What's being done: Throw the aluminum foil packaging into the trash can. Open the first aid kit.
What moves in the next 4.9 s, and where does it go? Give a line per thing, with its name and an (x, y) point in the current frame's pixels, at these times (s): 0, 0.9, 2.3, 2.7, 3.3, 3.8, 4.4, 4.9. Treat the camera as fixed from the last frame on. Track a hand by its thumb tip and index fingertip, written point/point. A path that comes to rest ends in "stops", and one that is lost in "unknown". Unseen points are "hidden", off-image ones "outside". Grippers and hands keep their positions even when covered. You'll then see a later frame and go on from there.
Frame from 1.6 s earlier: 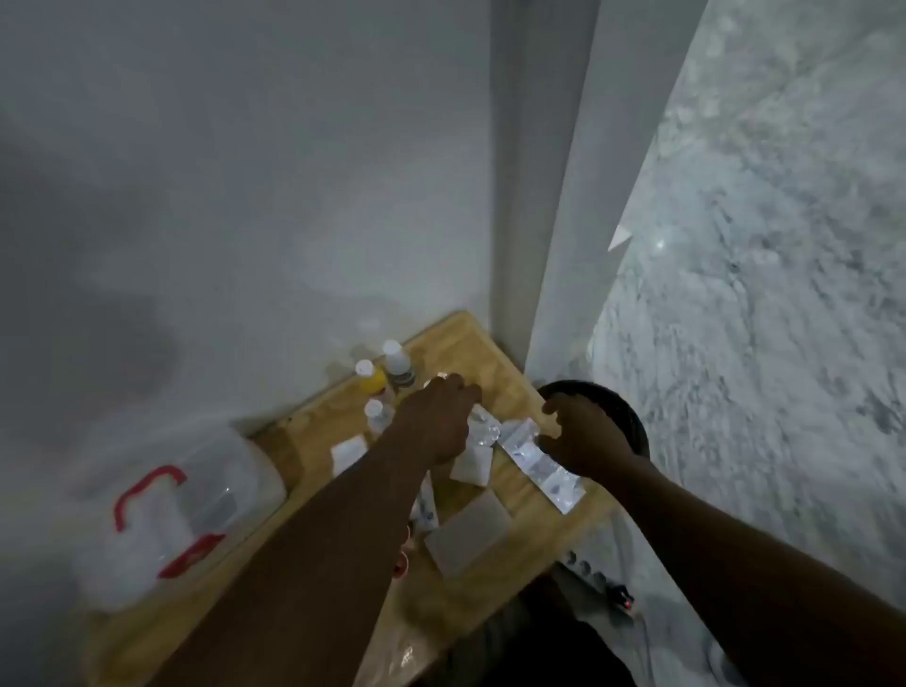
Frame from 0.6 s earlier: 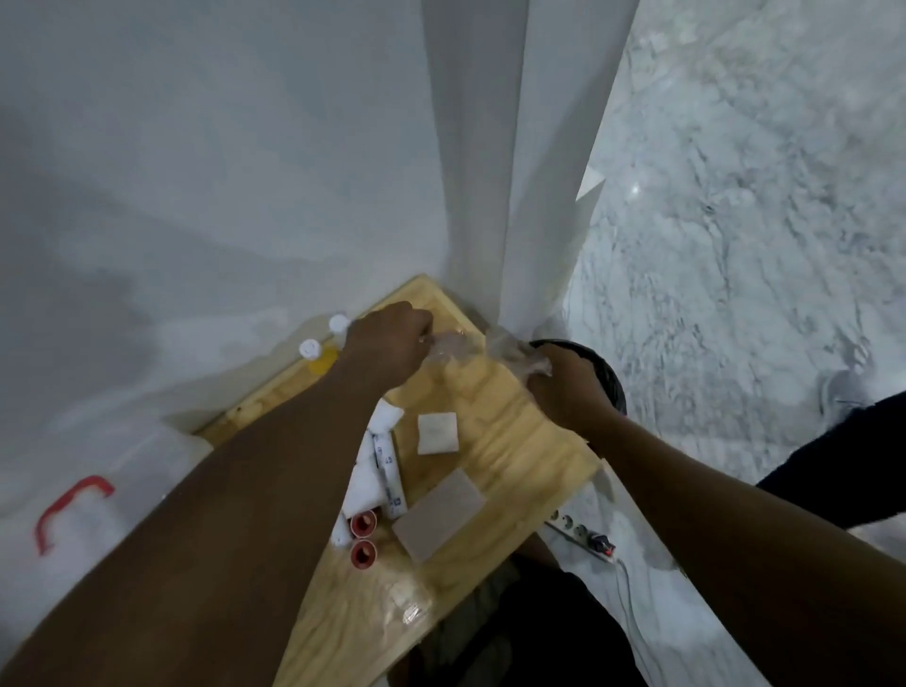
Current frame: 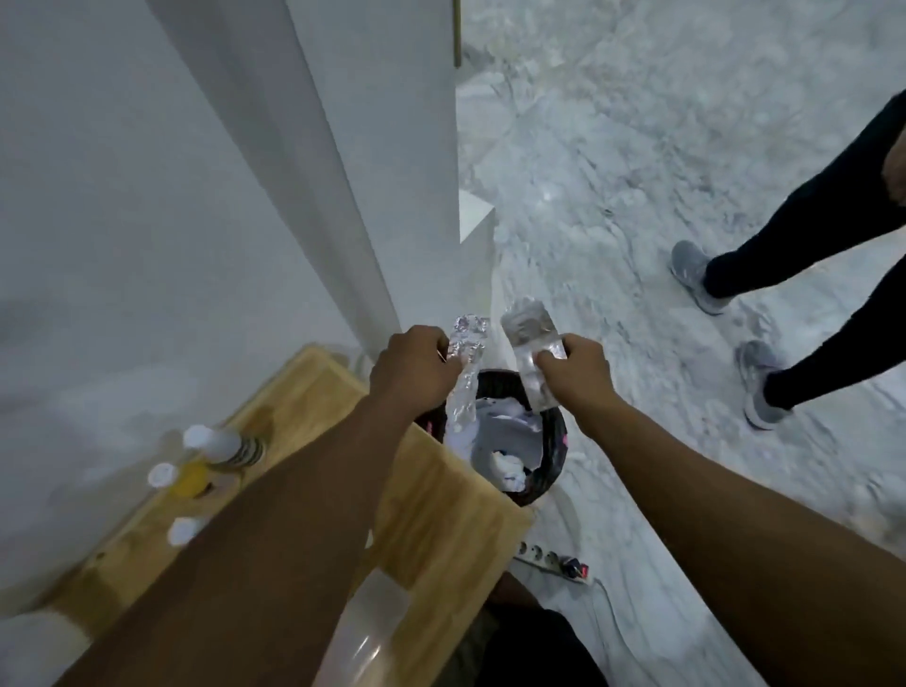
crumpled foil packaging: (464, 365) (488, 421) hidden hidden hidden hidden hidden hidden
flat foil packaging strip: (534, 347) (513, 430) hidden hidden hidden hidden hidden hidden
first aid kit box: (31, 652) (31, 652) (31, 652) (37, 661) outside outside outside outside
left hand: (463, 357)/(450, 365) (476, 420)/(474, 415) outside outside outside outside outside outside
right hand: (542, 356)/(546, 365) (524, 437)/(522, 445) outside outside outside outside outside outside

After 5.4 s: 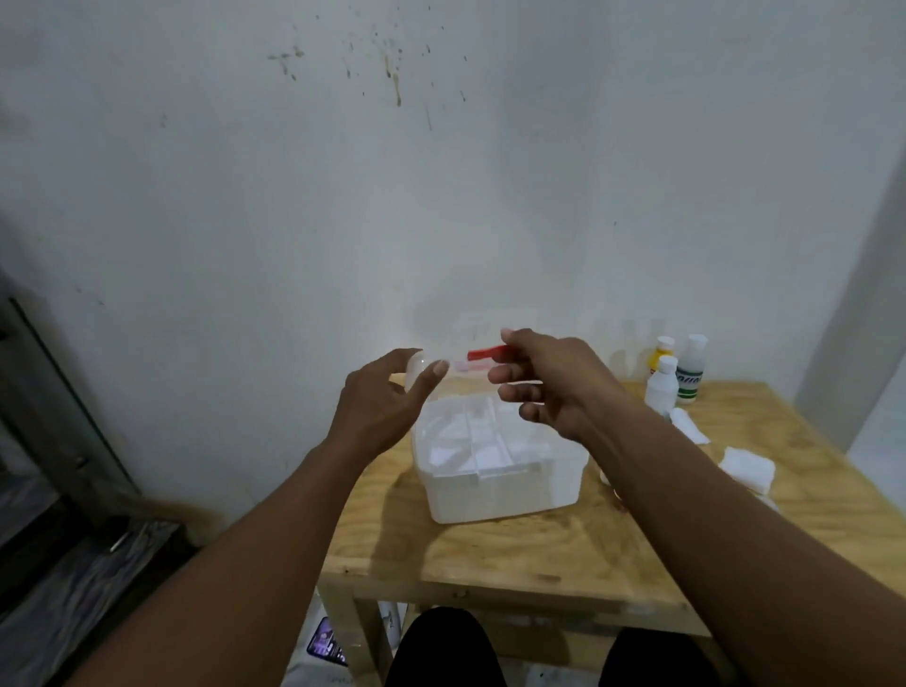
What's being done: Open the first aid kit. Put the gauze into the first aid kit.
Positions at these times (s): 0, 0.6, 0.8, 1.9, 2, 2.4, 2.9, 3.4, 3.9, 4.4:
first aid kit box: (498, 453) (502, 446) (503, 456) (503, 463) (501, 464) (487, 432) (490, 429) (504, 445) stops
flat clear plastic case: (723, 517) (723, 517) (723, 517) (723, 517) (723, 517) (723, 517) (723, 517) (726, 516) (704, 446) (543, 409)
left hand: (444, 360)/(423, 352) (419, 310)/(422, 341) (420, 345)/(423, 357) (422, 425)/(416, 429) (420, 429)/(412, 427) (417, 401)/(417, 411) (419, 399)/(419, 410) (433, 409)/(433, 420) (433, 408)/(435, 418) (429, 406)/(429, 413)
right hand: (503, 335)/(492, 360) (535, 332)/(538, 322) (542, 358)/(541, 343) (576, 415)/(572, 420) (578, 417)/(572, 416) (561, 395)/(561, 394) (593, 396)/(585, 405) (710, 537)/(691, 483) (684, 468)/(681, 410) (534, 384)/(547, 377)

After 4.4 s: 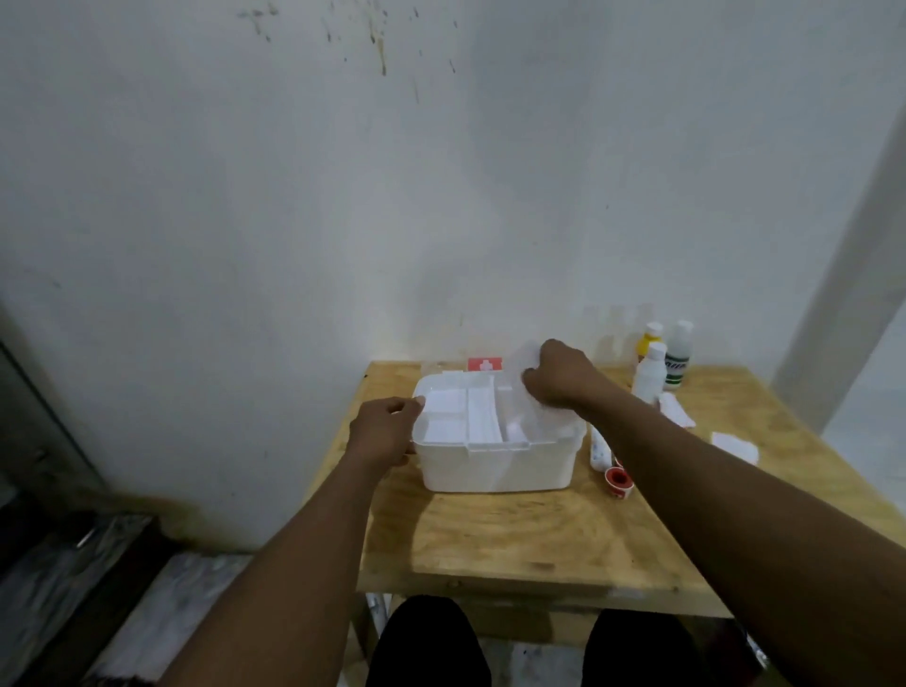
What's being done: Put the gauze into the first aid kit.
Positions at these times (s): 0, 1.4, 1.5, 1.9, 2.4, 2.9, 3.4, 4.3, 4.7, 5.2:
first aid kit box: (498, 431) (488, 429) (487, 429) (489, 429) (497, 431) (505, 431) (516, 420) stops
small gauze roll: (618, 418) (618, 418) (618, 418) (618, 418) (618, 418) (618, 418) (594, 398) (542, 353) (502, 411) (502, 411)
left hand: (418, 394)/(417, 401) (417, 394)/(420, 400) (418, 394)/(419, 400) (418, 394)/(420, 399) (421, 393)/(418, 398) (423, 394)/(423, 403) (433, 390)/(431, 400) stops
right hand: (527, 371)/(539, 364) (502, 399)/(502, 408) (501, 391)/(490, 406) (493, 372)/(485, 414) (503, 369)/(508, 384) (637, 396)/(637, 405) (614, 424)/(623, 413) (533, 346)/(546, 339) (488, 403)/(499, 392) (486, 393)/(491, 397)

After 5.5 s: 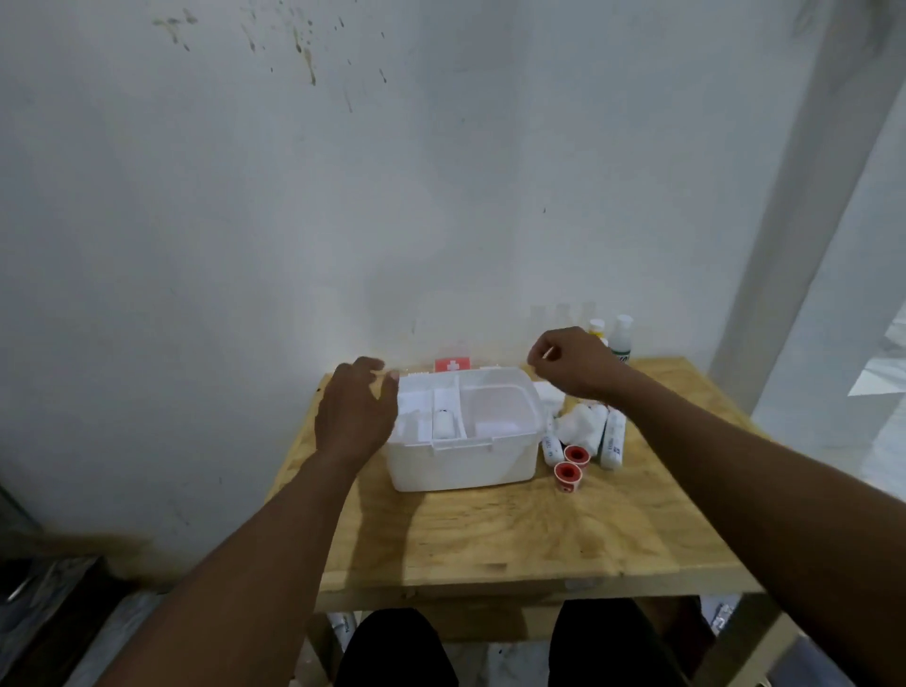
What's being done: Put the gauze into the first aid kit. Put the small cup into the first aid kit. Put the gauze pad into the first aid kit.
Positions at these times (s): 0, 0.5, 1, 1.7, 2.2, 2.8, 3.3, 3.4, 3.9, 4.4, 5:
small red and white cup: (568, 476) (568, 476) (508, 430) (428, 367) (424, 366) (447, 382) stops
small red and white cup: (576, 458) (576, 458) (534, 423) (470, 370) (446, 402) stops
white gauze pad: (549, 395) (549, 395) (549, 395) (549, 395) (549, 395) (549, 395) (549, 395) (549, 395) (549, 395) (549, 395) (562, 381)
white gauze pad: (580, 425) (580, 425) (580, 425) (580, 425) (580, 425) (580, 425) (580, 425) (580, 425) (580, 425) (580, 429) (638, 383)
left hand: (391, 368)/(380, 363) (575, 443)/(567, 424) (586, 474)/(575, 450) (436, 364)/(429, 361) (431, 364)/(427, 359) (445, 381)/(445, 375) (450, 384)/(448, 373) (447, 386)/(451, 377) (455, 378)/(459, 371) (545, 381)/(543, 372) (555, 392)/(554, 382)
right hand: (540, 362)/(533, 366) (605, 444)/(585, 437) (585, 467)/(582, 459) (465, 376)/(471, 373) (443, 395)/(436, 390) (492, 390)/(476, 387) (492, 390)/(478, 385) (493, 392)/(478, 386) (582, 373)/(571, 367) (583, 419)/(586, 417) (641, 375)/(630, 369)

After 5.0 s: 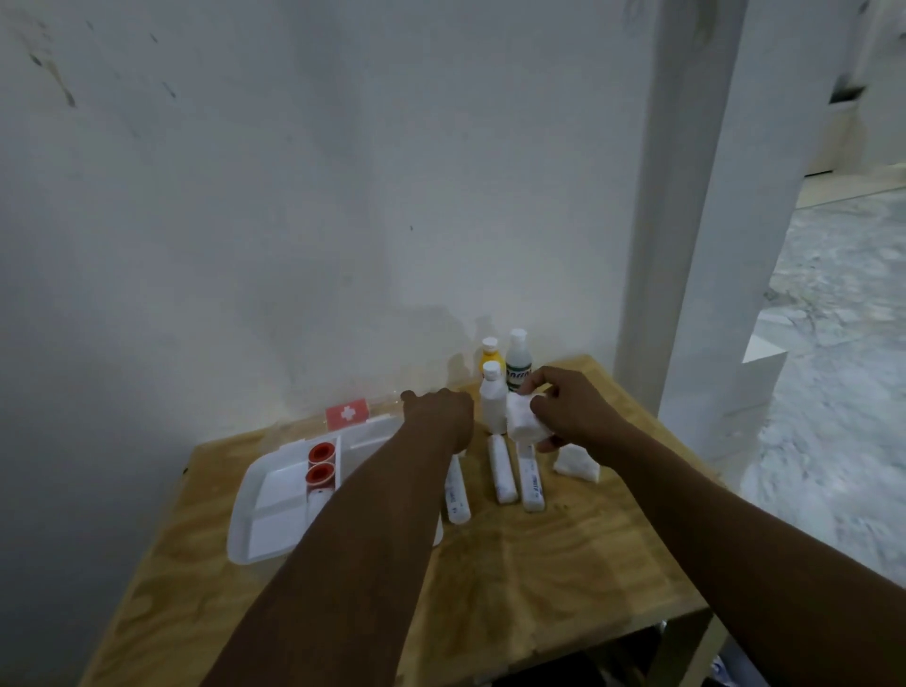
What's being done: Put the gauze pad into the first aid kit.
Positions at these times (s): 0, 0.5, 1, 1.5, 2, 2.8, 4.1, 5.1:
white gauze pad: (457, 416) (466, 401) (299, 398) (260, 459) (282, 464) hidden (277, 473) hidden
white gauze pad: (527, 418) (522, 390) (341, 423) (265, 526) (266, 528) (275, 518) (275, 518) hidden
white gauze pad: (525, 426) (525, 426) (525, 426) (525, 426) (525, 426) hidden hidden (375, 359)
white gauze pad: (576, 463) (576, 463) (576, 463) (576, 463) (576, 463) (576, 463) (592, 444) (449, 387)
left hand: (453, 429)/(453, 415) (454, 401)/(453, 383) (291, 403)/(278, 388) (245, 461)/(247, 454) (274, 459)/(261, 438) (305, 427)/(315, 418) (537, 425)/(546, 414) (365, 358)/(378, 339)
right hand: (535, 401)/(524, 395) (531, 386)/(527, 370) (361, 412)/(361, 397) (277, 502)/(279, 490) (269, 504)/(282, 491) (382, 420)/(377, 420) (596, 446)/(603, 444) (475, 387)/(471, 380)

